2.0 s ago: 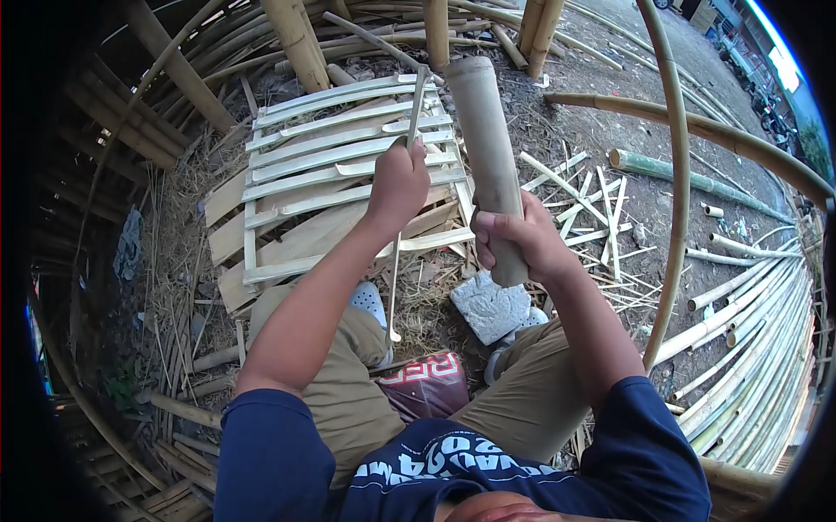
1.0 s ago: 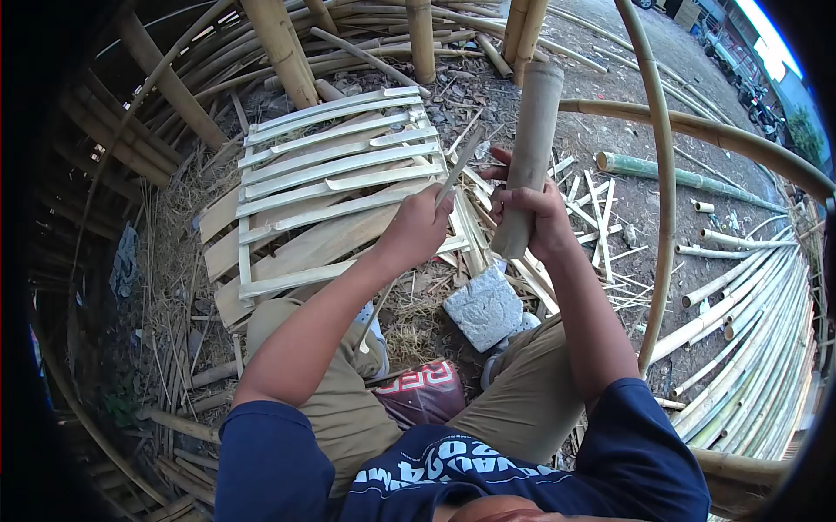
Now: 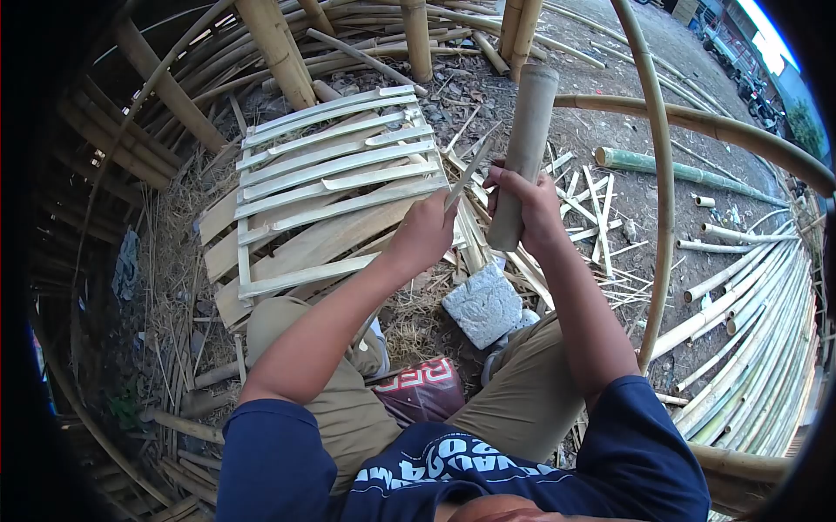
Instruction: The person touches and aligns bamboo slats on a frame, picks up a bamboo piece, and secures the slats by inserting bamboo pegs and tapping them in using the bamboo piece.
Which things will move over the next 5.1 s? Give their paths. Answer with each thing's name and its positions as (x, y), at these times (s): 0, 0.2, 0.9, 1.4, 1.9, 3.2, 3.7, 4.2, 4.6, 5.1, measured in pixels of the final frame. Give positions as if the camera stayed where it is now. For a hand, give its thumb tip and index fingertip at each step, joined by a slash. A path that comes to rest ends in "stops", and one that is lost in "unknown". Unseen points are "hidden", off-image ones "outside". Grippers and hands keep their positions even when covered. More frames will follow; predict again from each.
thick short bamboo tube: (524, 157) (523, 158) (492, 174) (454, 181) (415, 196) (421, 195) (429, 176) (394, 178) (391, 168) (407, 157)
greenish bamboo slat: (426, 232) (429, 229) (285, 239) (102, 286) (188, 302) hidden hidden hidden hidden hidden
left hand: (456, 200)/(450, 208) (458, 194)/(447, 192) (200, 153)/(213, 162) (84, 300)/(68, 294) (202, 306)/(186, 291) (194, 315)/(180, 306) (368, 194)/(355, 172) (388, 159)/(406, 171) (388, 148)/(404, 162) (404, 138)/(416, 152)
right hand: (494, 171)/(496, 168) (497, 168)/(496, 171) (469, 189)/(476, 194) (437, 193)/(443, 203) (399, 214)/(410, 213) (403, 213)/(414, 217) (419, 220)/(426, 177) (528, 142)/(523, 139) (525, 272)/(537, 261) (533, 270)/(531, 269)

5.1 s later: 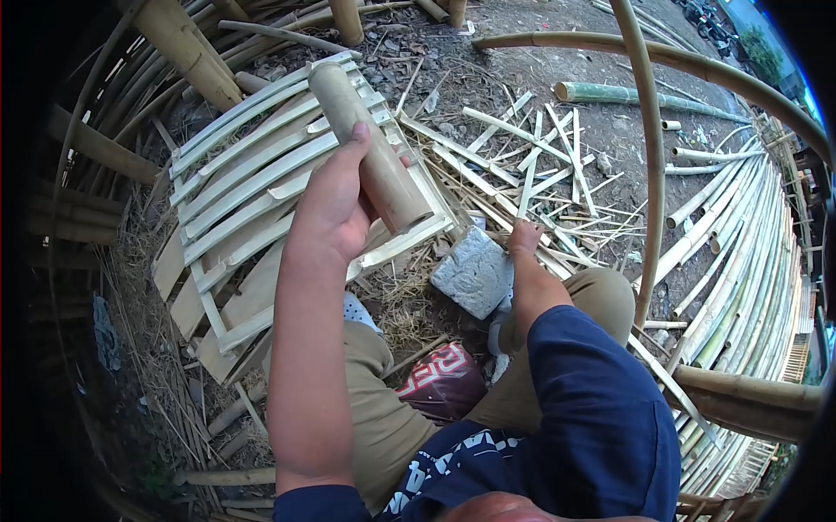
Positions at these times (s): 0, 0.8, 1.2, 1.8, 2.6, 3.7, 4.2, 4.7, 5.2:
thick short bamboo tube: (370, 146) (374, 156) (392, 159) (409, 164) (416, 160) (284, 158) (286, 152) (245, 206) (299, 259)
pale flat bamboo slat: (530, 167) (530, 167) (530, 167) (530, 167) (537, 156) (578, 57) (324, 111) (239, 194) (277, 248)
left hand: (363, 124)/(379, 136) (370, 129)/(381, 145) (387, 135)/(401, 154) (410, 142)/(412, 159) (419, 140)/(420, 159) (308, 151)/(309, 151) (319, 185)/(317, 143) (285, 232)/(273, 180) (332, 271)/(327, 253)
right hand: (518, 225)/(516, 224) (515, 212)/(523, 221) (515, 217)/(522, 218) (512, 216)/(527, 219) (518, 193)/(531, 189) (732, 110)/(713, 114) (483, 129)/(472, 129) (422, 196)/(406, 190) (448, 181)/(432, 175)

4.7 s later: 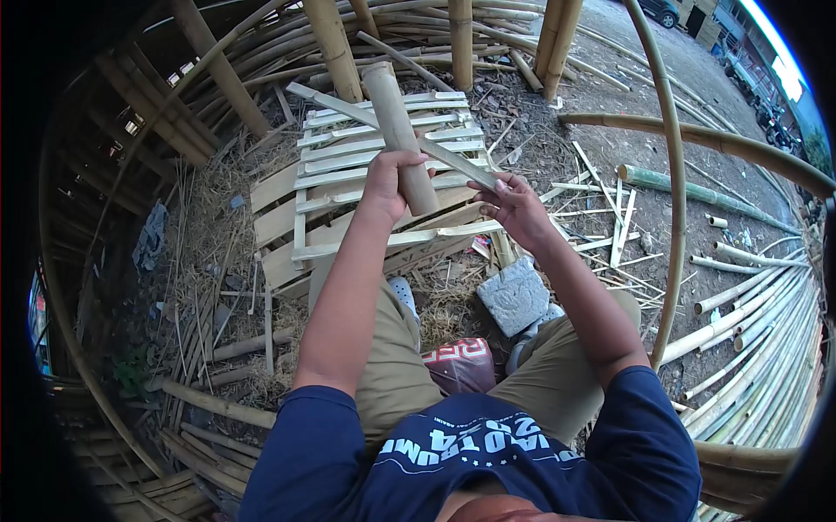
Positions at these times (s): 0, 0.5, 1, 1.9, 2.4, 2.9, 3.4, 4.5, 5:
thick short bamboo tube: (401, 138) (408, 194) (412, 213) (412, 211) (415, 211) (416, 212) (416, 212) (456, 217) (602, 241)
pale flat bamboo slat: (398, 132) (387, 193) (392, 217) (397, 215) (396, 212) (396, 213) (396, 212) (398, 204) (398, 204)
left hand: (423, 157)/(419, 136) (429, 204)/(425, 201) (430, 223)/(426, 224) (429, 221)/(426, 221) (432, 221)/(428, 220) (433, 222)/(429, 221) (434, 223)/(431, 222) (476, 225)/(471, 223) (617, 262)/(610, 251)
right hand: (499, 179)/(490, 175) (515, 189)/(506, 184) (502, 199)/(495, 198) (499, 203)/(503, 198) (498, 203)/(502, 199) (498, 203)/(503, 198) (498, 199)/(502, 199) (531, 174)/(527, 173) (649, 278)/(645, 282)

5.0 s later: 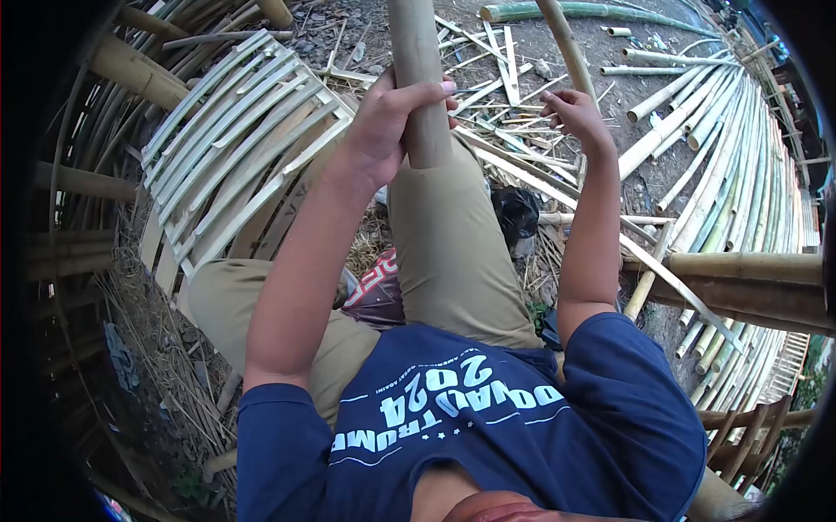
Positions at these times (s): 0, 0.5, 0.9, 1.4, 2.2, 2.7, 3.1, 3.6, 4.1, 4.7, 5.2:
thick short bamboo tube: (419, 72) (520, 119) (529, 125) (532, 125) (527, 123) (532, 121) (533, 123) (508, 124) (530, 101) (534, 99) outside
left hand: (450, 84)/(445, 78) (541, 131)/(530, 127) (546, 140)/(535, 133) (551, 139)/(538, 132) (547, 133)/(534, 131) (553, 131)/(541, 129) (553, 133)/(541, 131) (531, 132)/(523, 132) (545, 126)/(544, 107) (548, 136)/(551, 103) (489, 43)/(469, 14)
right hand: (543, 95)/(543, 101) (513, 214)/(513, 207) (519, 213)/(522, 212) (508, 199)/(511, 208) (504, 212)/(510, 210) (511, 210)/(514, 211) (519, 209)/(524, 208) (526, 229)/(533, 234) (559, 120)/(550, 133) (551, 111)/(533, 120) (464, 135)/(440, 37)

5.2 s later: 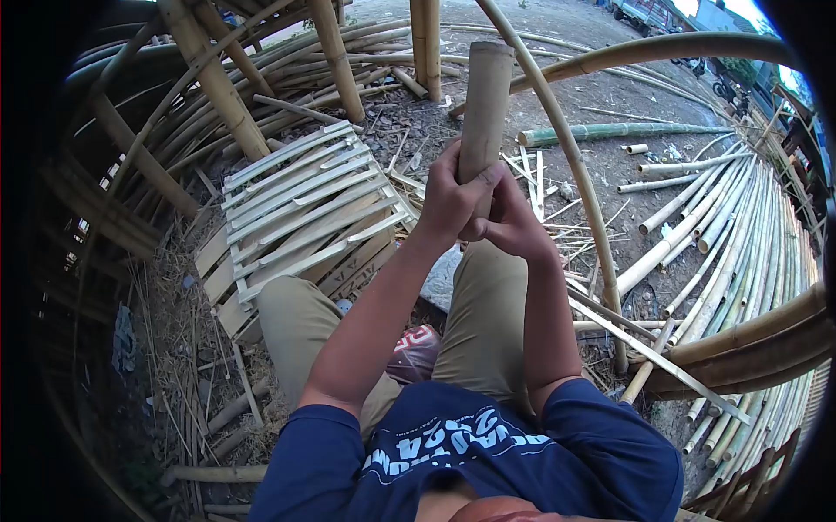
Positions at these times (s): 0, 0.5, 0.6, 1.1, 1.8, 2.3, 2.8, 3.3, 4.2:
thick short bamboo tube: (482, 137) (432, 105) (431, 130) (413, 131) (416, 170) (408, 176) (408, 181) (407, 183) (414, 177)
tiny thin peg: hidden (346, 148) (355, 158) (360, 136) (380, 181) (382, 192) (382, 195) (384, 194) (388, 198)
left hand: (497, 167)/(491, 149) (348, 150)/(350, 143) (355, 161)/(358, 157) (358, 142)/(357, 134) (380, 183)/(380, 181) (381, 193)/(380, 192) (382, 198)/(381, 195) stops
right hand: (479, 213)/(475, 162) (428, 152)/(423, 134) (435, 167)/(433, 155) (411, 163)/(407, 154) (411, 188)/(415, 188) (402, 194)/(407, 195) (404, 198)/(406, 199) (402, 200)/(405, 203) (404, 185)/(404, 194)

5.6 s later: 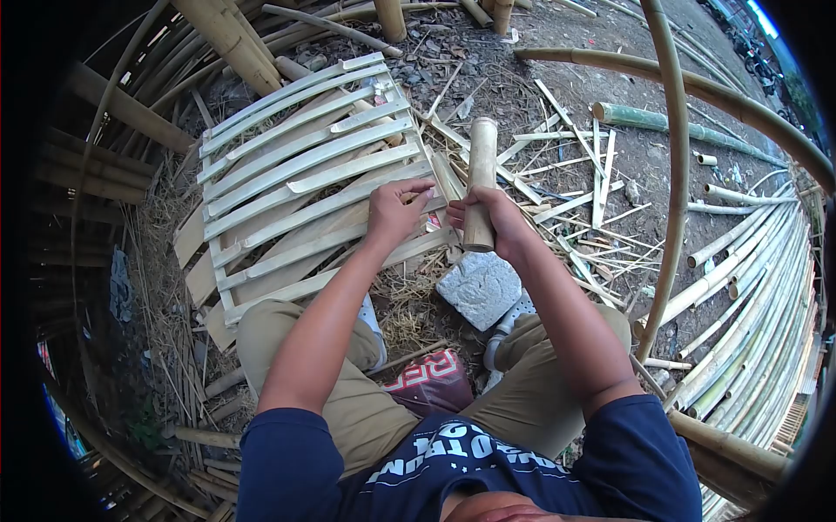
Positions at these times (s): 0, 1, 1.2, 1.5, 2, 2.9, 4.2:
thick short bamboo tube: (481, 184) (474, 189) (476, 189) (474, 187) (475, 186) (481, 178) (456, 175)
left hand: (432, 193)/(432, 184) (432, 197)/(431, 187) (430, 197)/(430, 187) (429, 197)/(429, 186) (430, 197)/(430, 186) (420, 187)/(426, 168) (351, 260)/(349, 257)
right hand: (464, 196)/(460, 199) (461, 205)/(449, 211) (463, 206)/(453, 208) (461, 206)/(450, 207) (461, 205)/(452, 206) (461, 194)/(457, 194) (441, 205)/(451, 201)

